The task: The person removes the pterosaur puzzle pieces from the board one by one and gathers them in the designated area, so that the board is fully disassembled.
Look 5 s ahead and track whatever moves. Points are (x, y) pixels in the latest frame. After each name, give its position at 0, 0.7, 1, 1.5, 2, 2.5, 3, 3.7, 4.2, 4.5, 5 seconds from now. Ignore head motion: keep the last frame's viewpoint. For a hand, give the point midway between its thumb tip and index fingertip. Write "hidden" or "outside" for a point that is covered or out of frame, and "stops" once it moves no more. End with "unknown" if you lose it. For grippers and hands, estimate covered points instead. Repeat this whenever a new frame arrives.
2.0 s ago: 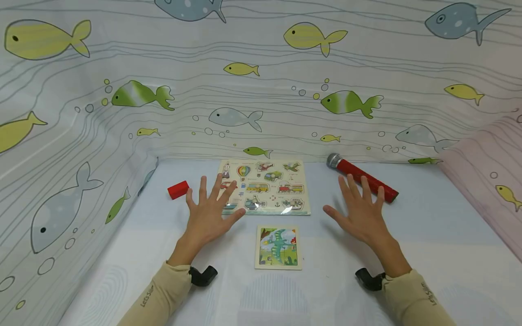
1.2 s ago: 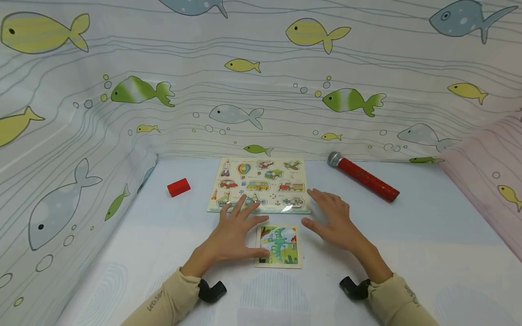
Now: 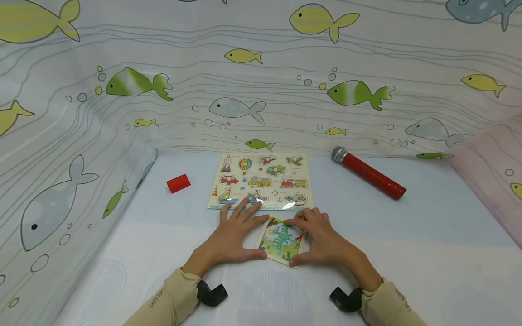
left hand: (264, 236) (264, 238) (264, 238) (263, 237) (271, 246) stops
right hand: (281, 244) (281, 244) (284, 247) (285, 246) (283, 232) (275, 228) stops

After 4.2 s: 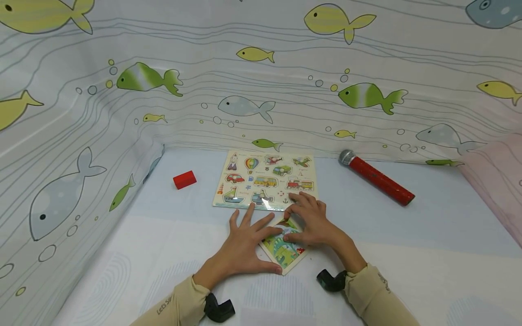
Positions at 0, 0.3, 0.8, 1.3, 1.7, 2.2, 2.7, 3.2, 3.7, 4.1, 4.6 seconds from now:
right hand: (281, 230) (281, 230) (281, 230) (281, 231) (281, 230) (282, 229) (283, 224) (283, 223) (281, 224) (280, 222) (283, 217)

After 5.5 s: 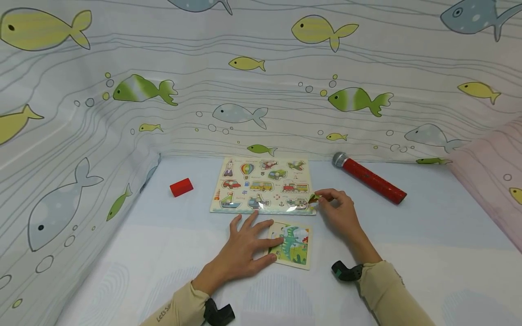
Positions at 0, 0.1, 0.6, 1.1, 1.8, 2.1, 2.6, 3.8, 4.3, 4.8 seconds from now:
dark green and brown jigsaw piece: (313, 199) (316, 199) (325, 194) (326, 193) (327, 192) (327, 189) stops
right hand: (314, 198) (316, 197) (325, 191) (326, 190) (324, 193) (324, 191) (324, 188) (314, 193) (287, 225) (286, 228)

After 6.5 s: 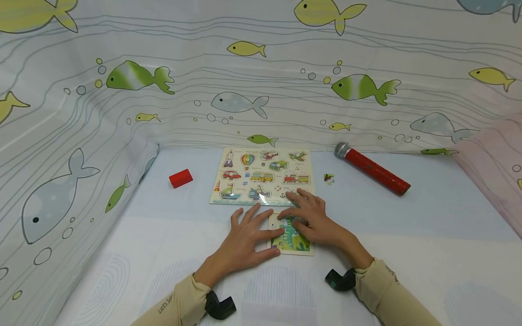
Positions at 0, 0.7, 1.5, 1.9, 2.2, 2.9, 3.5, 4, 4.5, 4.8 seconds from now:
teal and pale blue jigsaw piece: (289, 222) (289, 222) (291, 221) (291, 220) (291, 220) (295, 213) (312, 202) (331, 193) (341, 189) (347, 185)
right hand: (283, 221) (286, 220) (289, 219) (288, 218) (288, 218) (294, 209) (311, 198) (331, 189) (342, 185) (350, 181)

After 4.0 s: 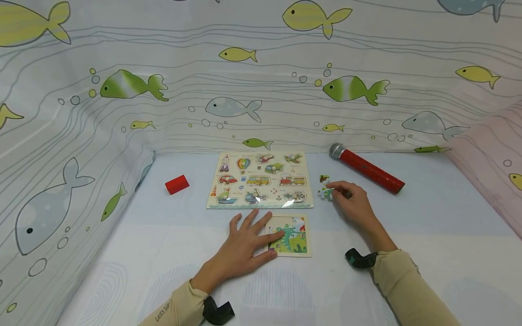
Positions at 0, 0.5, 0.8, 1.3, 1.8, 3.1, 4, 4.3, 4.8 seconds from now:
teal and pale blue jigsaw piece: (325, 194) (335, 189) (341, 185) (344, 181) (343, 180) stops
right hand: (326, 189) (337, 185) (344, 181) (347, 177) (345, 176) (338, 180) (337, 180) (325, 189) (304, 210)

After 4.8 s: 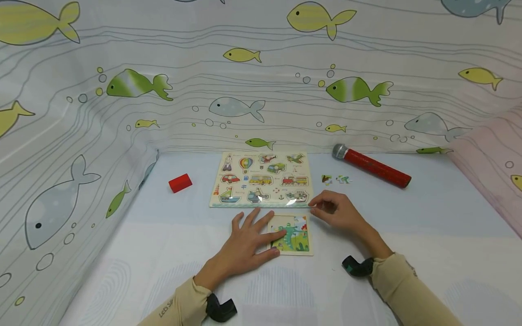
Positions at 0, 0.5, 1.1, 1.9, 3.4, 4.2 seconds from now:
pale blue and red jigsaw piece: (302, 223) (302, 223) (301, 225) (301, 224) (300, 221) (321, 204)
right hand: (306, 209) (291, 230) (290, 230) (291, 233) (295, 216) (317, 198)

